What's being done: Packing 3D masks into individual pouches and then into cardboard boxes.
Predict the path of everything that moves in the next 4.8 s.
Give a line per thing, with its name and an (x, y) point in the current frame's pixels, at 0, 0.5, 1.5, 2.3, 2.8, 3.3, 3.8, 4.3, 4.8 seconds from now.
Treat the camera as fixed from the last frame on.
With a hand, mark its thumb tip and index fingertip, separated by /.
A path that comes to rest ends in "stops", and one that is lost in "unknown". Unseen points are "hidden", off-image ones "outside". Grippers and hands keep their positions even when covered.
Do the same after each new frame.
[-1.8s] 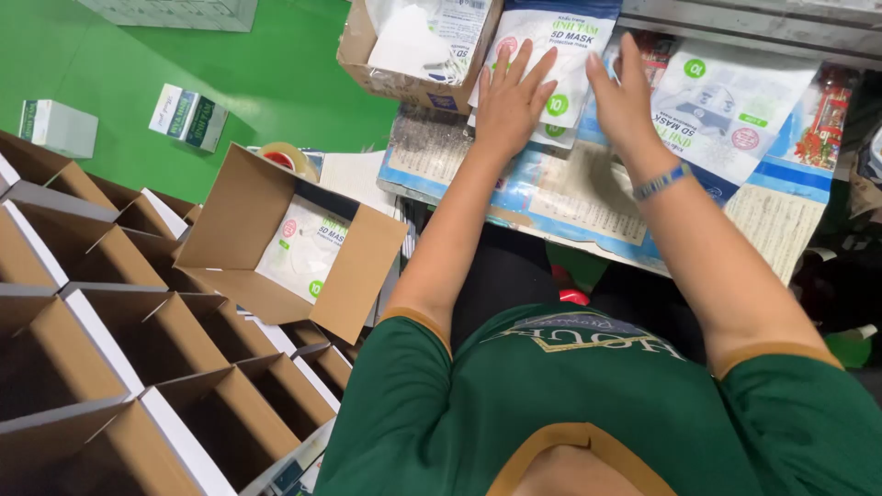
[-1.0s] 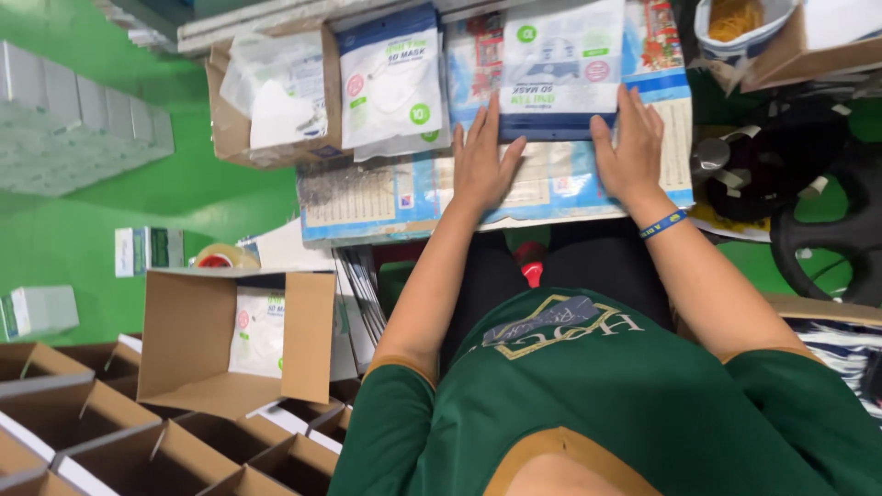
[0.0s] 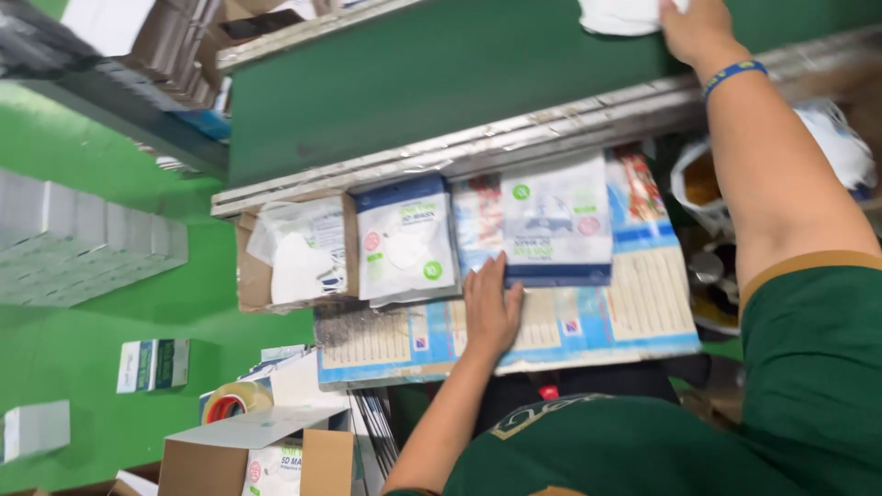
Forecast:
white and navy mask pouch: (555, 223) (555, 223) (555, 223) (555, 223) (568, 242) (567, 235) (566, 285) (605, 293) (578, 403)
bunch of white masks: (623, 14) (486, 79) (542, 362) (528, 364) (515, 408) (581, 381) (552, 375) (520, 338) hidden
left hand: (517, 285)/(499, 254) (481, 106)/(442, 100) (523, 386)/(469, 328) (506, 366)/(498, 343) (509, 402)/(504, 383) (573, 373)/(567, 343) (526, 369)/(536, 338) (529, 332)/(529, 322) (567, 436)/(580, 409)
right hand: (653, 9)/(674, 4) (520, 89)/(530, 77) (555, 366)/(537, 334) (538, 378)/(521, 344) (589, 306)/(582, 295) (583, 283)/(585, 277) (557, 326)/(544, 312) (531, 360)/(523, 323) outside/(501, 473)

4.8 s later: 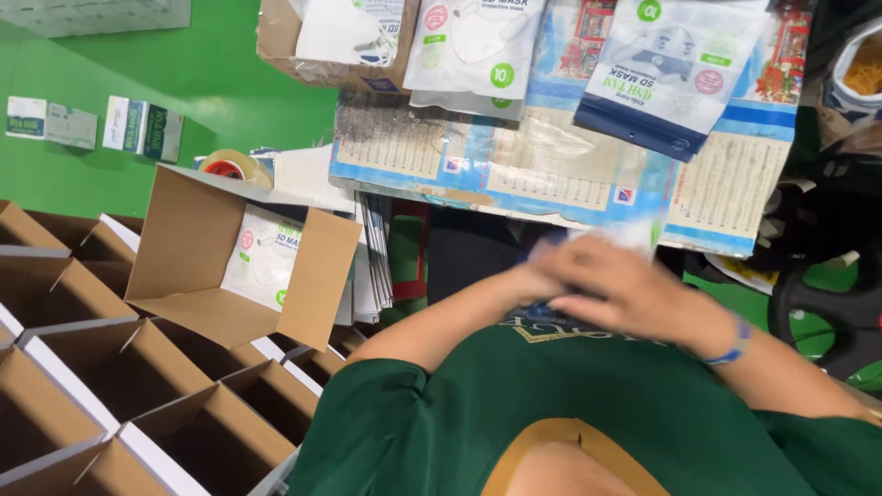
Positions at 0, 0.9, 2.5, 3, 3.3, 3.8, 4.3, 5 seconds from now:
white cardboard mask box: (243, 258) (243, 258) (243, 258) (243, 258) (224, 255) (240, 264) (259, 280) (290, 291)
red tape dispenser: (232, 169) (232, 169) (232, 169) (232, 169) (232, 169) (232, 169) (232, 169) (302, 221)
stack of filled mask pouches: (475, 44) hidden (210, 236) (242, 247) (217, 251) hidden hidden hidden
white and navy mask pouch: (606, 248) (513, 36) (186, 238) (236, 246) (209, 251) hidden hidden hidden
left hand: (580, 277)/(601, 258) outside (158, 232)/(162, 200) (275, 229)/(228, 203) (287, 243)/(236, 225) (381, 310)/(311, 273) (291, 298)/(181, 315) (281, 321)/(255, 313)
right hand: (557, 306)/(536, 261) outside (395, 189)/(364, 165) (401, 196)/(379, 178) (263, 223)/(214, 197) (284, 275)/(250, 255) (223, 242)/(169, 189) (293, 257)/(287, 225)

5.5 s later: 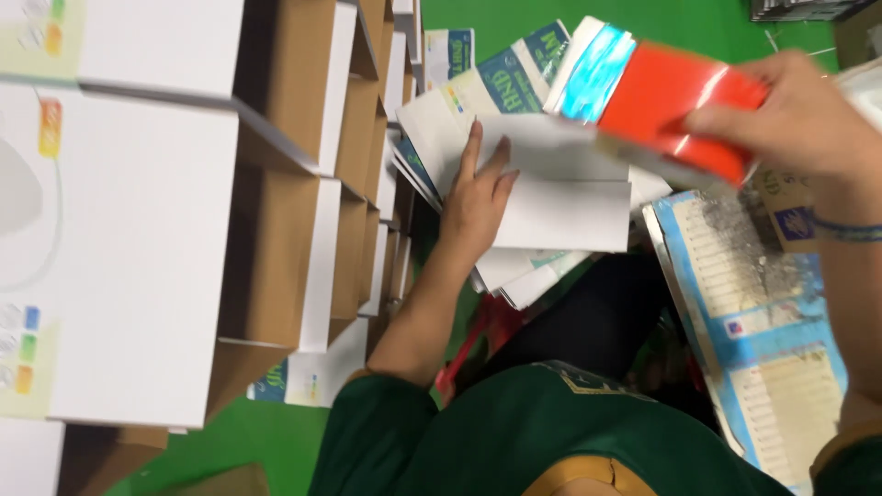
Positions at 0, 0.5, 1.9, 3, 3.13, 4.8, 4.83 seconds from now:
white cardboard mask box: (554, 186) (569, 210) (549, 207) (541, 204) (537, 206) hidden hidden
red tape dispenser: (668, 103) (629, 179) (574, 174) (711, 209) (726, 189) (548, 89) (548, 89)
left hand: (514, 177)/(508, 142) (527, 149)/(544, 162) (475, 192)/(434, 151) (495, 219)/(452, 177) (496, 226)/(451, 184) unknown
right hand: (681, 129)/(693, 111) (645, 189)/(649, 160) (561, 187)/(636, 171) (681, 170)/(710, 186) (703, 154)/(729, 134) unknown

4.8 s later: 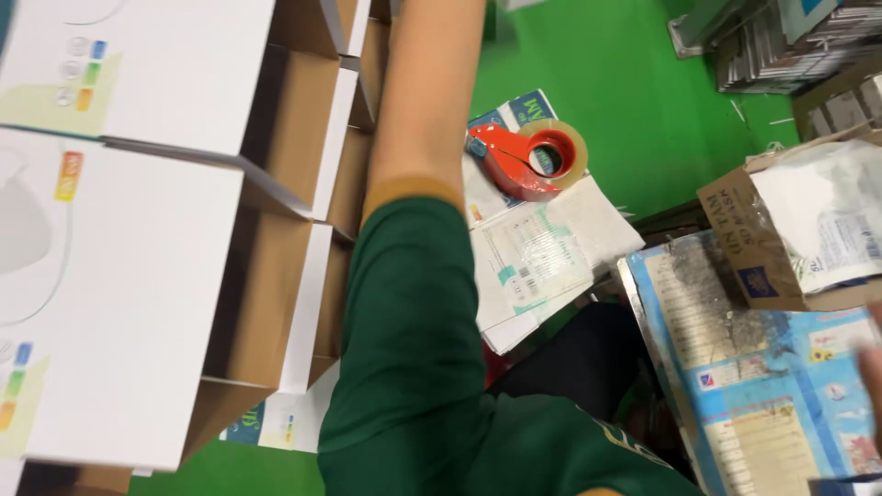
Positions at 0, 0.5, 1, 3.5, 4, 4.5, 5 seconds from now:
white cardboard mask box: hidden hidden (535, 228) (428, 174) stops
bunch of white masks: hidden hidden hidden hidden outside (824, 446) (796, 454)

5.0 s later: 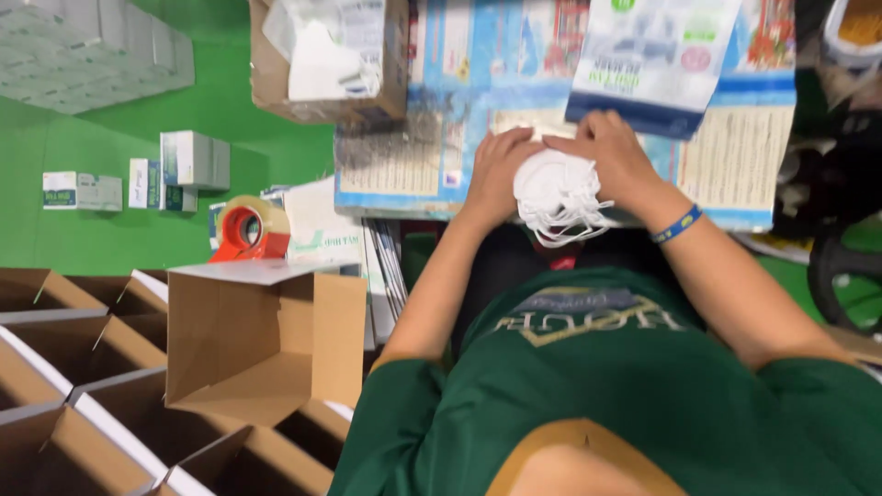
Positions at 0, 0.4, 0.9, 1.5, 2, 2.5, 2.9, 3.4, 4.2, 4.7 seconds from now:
white and navy mask pouch: (648, 62) (648, 62) (621, 72) (642, 78) (639, 93) (614, 130) (620, 158) (611, 225) (555, 153) (466, 64)
bunch of white masks: (558, 193) (574, 197) (592, 212) (590, 193) (545, 136) (546, 185) hidden hidden hidden hidden
left hand: (541, 188)/(537, 152) (530, 208)/(535, 176) (586, 193)/(594, 141) (570, 189)/(578, 176) (542, 108)/(547, 98) (551, 162)/(556, 142) (575, 209)/(591, 188) (585, 225)/(581, 210) (503, 120)/(486, 111) (518, 132)/(499, 87)
right hand: (563, 177)/(544, 141) (566, 208)/(557, 177) (614, 138)/(618, 134) (601, 106)/(588, 100) (574, 140)/(579, 95) (569, 181)/(555, 144) (574, 217)/(568, 175) (625, 226)/(626, 213) (604, 96)/(595, 83) (654, 106)/(713, 52)

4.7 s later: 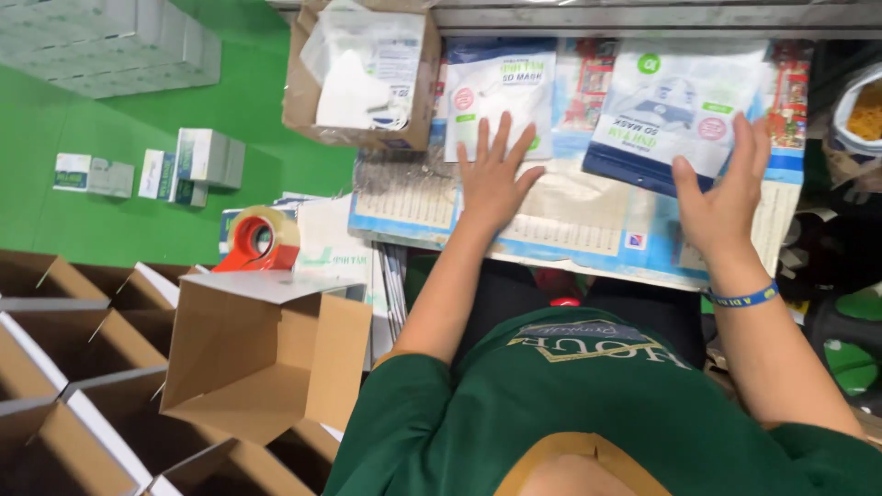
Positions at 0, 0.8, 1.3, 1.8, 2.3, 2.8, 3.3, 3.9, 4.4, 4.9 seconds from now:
white and navy mask pouch: (499, 99) (481, 102) stops
white and navy mask pouch: (668, 117) (668, 117) (668, 117) (668, 117) (668, 117) (668, 117) (668, 117) (659, 142) (660, 149) (649, 189)
bunch of white masks: hidden hidden outside outside (617, 180) (584, 235) (615, 226) (635, 284) (624, 271) (591, 225)
left hand: (542, 171)/(529, 127) (590, 180)/(582, 131) (589, 118)/(584, 84) outside (590, 194)/(558, 86) (566, 232)/(568, 194) (583, 248)/(585, 203) (622, 267)/(638, 210) (617, 264)/(631, 214) (575, 217)/(591, 200)
right hand: (678, 165)/(741, 122) (755, 14)/outside outside outside (648, 223)/(636, 191) (594, 237)/(597, 201) (599, 262)/(596, 229) (652, 211)/(652, 200) (648, 172)/(635, 164) (639, 201)/(635, 184)

